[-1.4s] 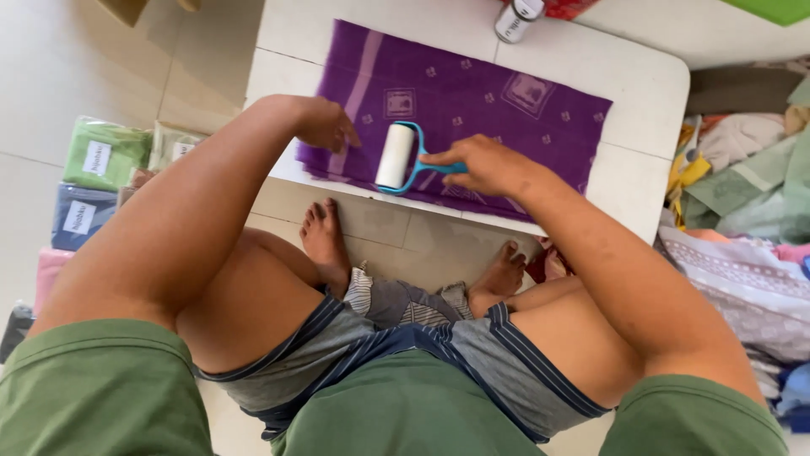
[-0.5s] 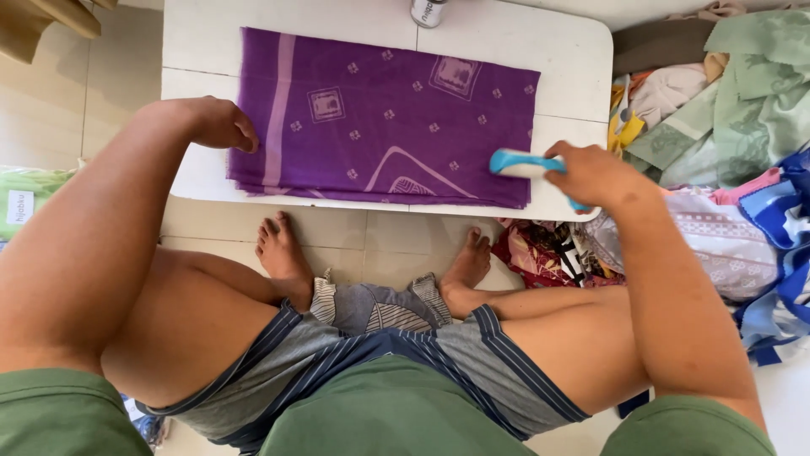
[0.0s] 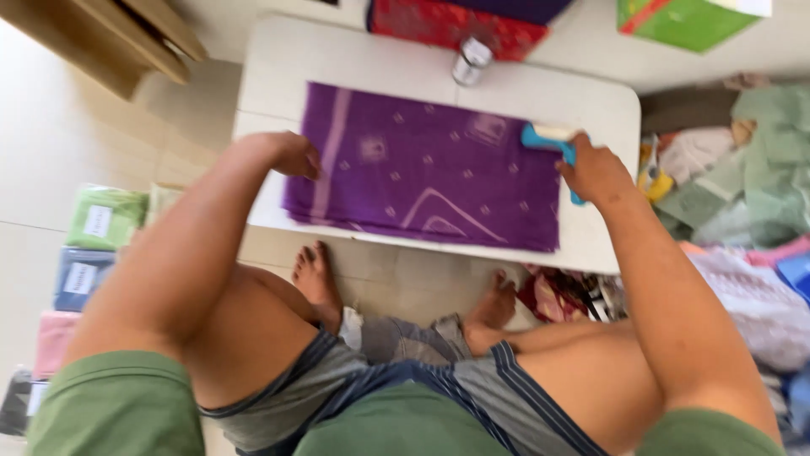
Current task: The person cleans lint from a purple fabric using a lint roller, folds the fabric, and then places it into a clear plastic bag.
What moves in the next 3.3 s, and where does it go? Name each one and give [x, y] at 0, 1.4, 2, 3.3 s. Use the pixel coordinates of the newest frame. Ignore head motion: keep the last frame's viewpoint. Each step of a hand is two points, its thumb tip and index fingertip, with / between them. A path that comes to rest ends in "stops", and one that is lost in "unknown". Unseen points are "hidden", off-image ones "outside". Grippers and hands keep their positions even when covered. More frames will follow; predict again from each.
blue-handled lint roller: [554, 144] [530, 149] [359, 124] [541, 188]
left hand: [314, 181]/[317, 173] [304, 184]/[302, 168] [307, 193]/[306, 180] [296, 173]/[292, 163]
right hand: [564, 162]/[578, 146] [579, 163]/[551, 144] [398, 120]/[372, 116] [600, 200]/[569, 183]

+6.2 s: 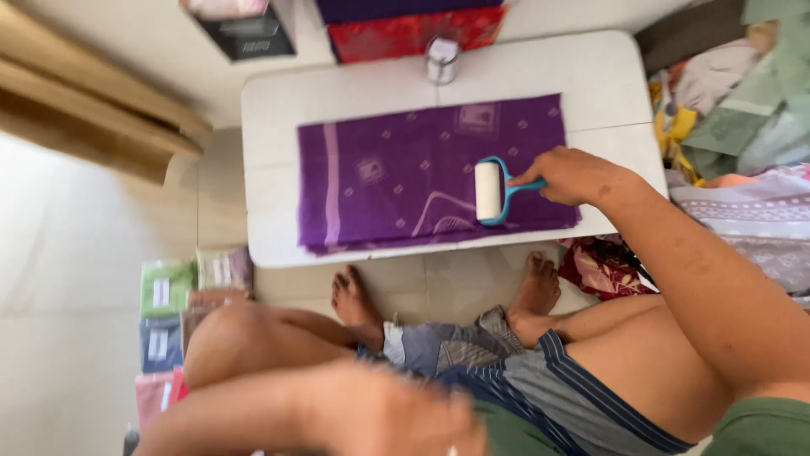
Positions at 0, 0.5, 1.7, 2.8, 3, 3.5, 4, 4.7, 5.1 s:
purple patterned fabric: [437, 174] [437, 174] [437, 174] [437, 174] [437, 174] [405, 181] [408, 186] [416, 116] [420, 144]
blue-handled lint roller: [499, 190] [349, 200] [554, 187] outside stops
left hand: [449, 422]/[453, 430] [276, 178]/[304, 157] [277, 219]/[283, 168] [315, 155]/[318, 120] [305, 148]/[316, 107] [296, 140]/[306, 108] [282, 160]/[291, 147] [255, 102]/[254, 91] [292, 200]/[295, 193]
right hand: [558, 189]/[511, 187] [407, 197]/[372, 194] [640, 185]/[592, 176] outside [517, 37]/[522, 33] [539, 118]/[533, 98] [564, 142]/[557, 130] [644, 55]/[646, 32] [607, 173]/[595, 161]

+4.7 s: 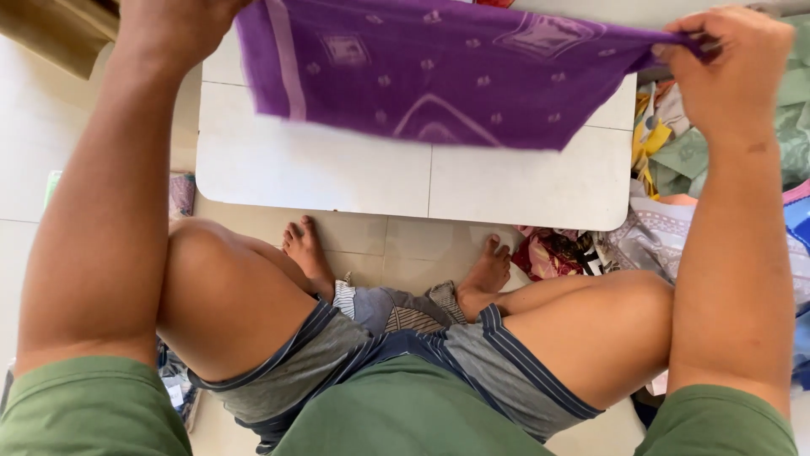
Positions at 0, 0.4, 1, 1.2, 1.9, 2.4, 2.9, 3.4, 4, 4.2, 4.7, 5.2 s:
purple patterned fabric: [430, 70] [426, 104] [408, 141] [408, 142] [393, 126] stops
blue-handled lint roller: outside outside outside outside outside outside outside [520, 153] [404, 160] [316, 165] [260, 164] [486, 150]
left hand: [250, 19]/[250, 5] [278, 142]/[282, 135] [293, 164]/[288, 154] [285, 154]/[296, 104] [286, 155]/[303, 95] [294, 150]/[296, 107] [284, 119]/[282, 99] [278, 140]/[273, 118] [277, 139]/[276, 124] [266, 127]/[269, 115] [266, 130]/[289, 87] [265, 166]/[290, 91]
right hand: [664, 49]/[673, 25] [602, 164]/[592, 151] [525, 190]/[532, 185] [520, 175]/[517, 118] [522, 173]/[511, 115] outside outside [575, 164]/[542, 145] [476, 163]/[450, 143] [386, 166]/[361, 148] [332, 173]/[301, 152] [555, 159]/[531, 140]

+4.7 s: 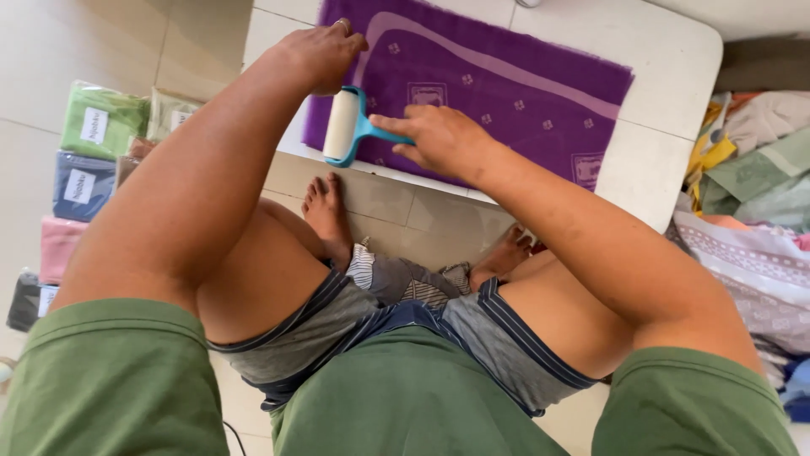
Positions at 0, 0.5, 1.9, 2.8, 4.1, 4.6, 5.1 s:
blue-handled lint roller: [353, 127] [572, 160] [393, 109] [589, 155] [533, 105] [598, 120] [414, 38]
left hand: [328, 84]/[361, 44] [319, 123]/[361, 48] [336, 70]/[340, 41] [343, 102]/[347, 85] [330, 99]/[342, 86] [330, 95]/[334, 76] [329, 97]/[341, 86]
right hand: [399, 146]/[372, 118] [629, 179]/[607, 154] [441, 126]/[418, 101] [638, 177]/[627, 155] [582, 120]/[566, 100] [648, 141]/[638, 118] [454, 42]/[434, 22]

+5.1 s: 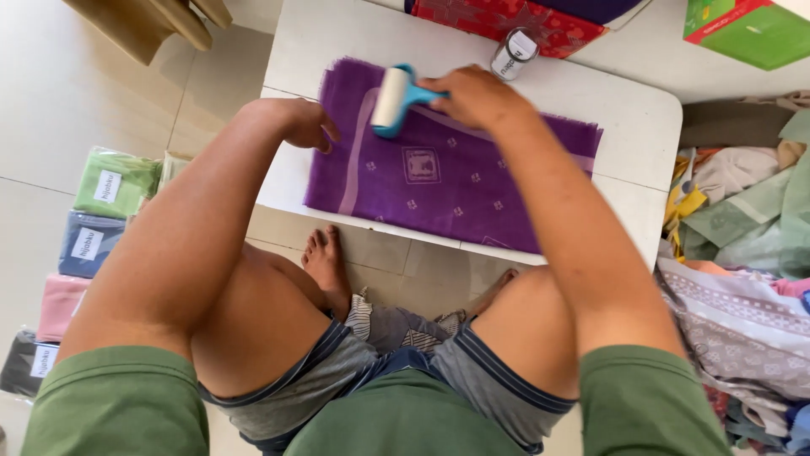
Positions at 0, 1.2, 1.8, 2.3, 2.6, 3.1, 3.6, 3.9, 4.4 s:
purple patterned fabric: [449, 165] [449, 165] [449, 165] [449, 165] [449, 165] [449, 165] [452, 165] [449, 183] [450, 185]
blue-handled lint roller: [401, 99] [614, 164] outside outside outside outside stops
left hand: [324, 152]/[335, 142] [332, 146]/[330, 130] [367, 123]/[374, 73] [354, 118]/[364, 65] [367, 114]/[379, 71] [365, 90]/[383, 59] [351, 92]/[359, 72] [327, 125]/[334, 126] [317, 181]/[330, 172]
right hand: [436, 103]/[418, 86] [643, 185]/[637, 157] [805, 72]/outside outside outside [557, 137]/[556, 81] [594, 160]/[595, 141] [582, 206]/[593, 202] [573, 247]/[564, 239]

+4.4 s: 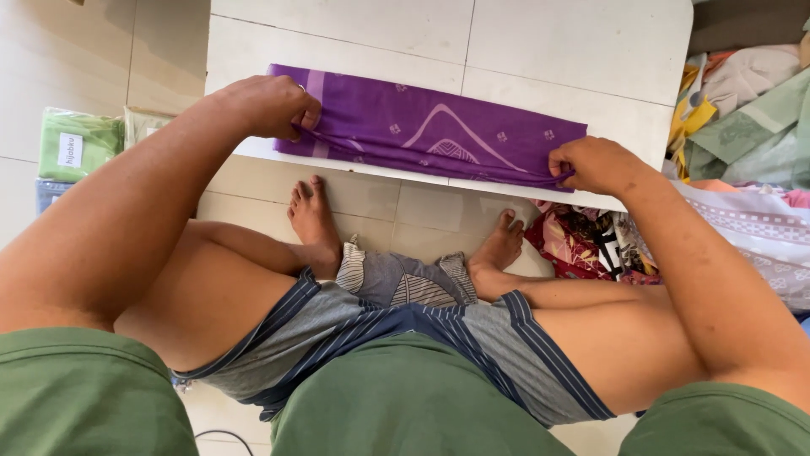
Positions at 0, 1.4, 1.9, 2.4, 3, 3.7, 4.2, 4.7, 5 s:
purple patterned fabric: [428, 129] [431, 133] [420, 147] stops
blue-handled lint roller: outside outside outside outside [509, 134] [544, 147] [599, 136] [467, 134] [370, 126]
left hand: [290, 141]/[302, 131] [302, 141]/[314, 106] [311, 128]/[306, 117] [326, 144]/[330, 132] [306, 141]/[311, 118] [294, 145]/[285, 130] [287, 147]/[283, 134] [268, 139]/[277, 130] [269, 119]/[260, 111]
right hand: [572, 186]/[561, 178] [548, 186]/[555, 160] outside outside [547, 144]/[534, 121] [586, 163]/[568, 137] [645, 153]/[629, 127] [508, 146]/[489, 123] [399, 128]/[388, 112]

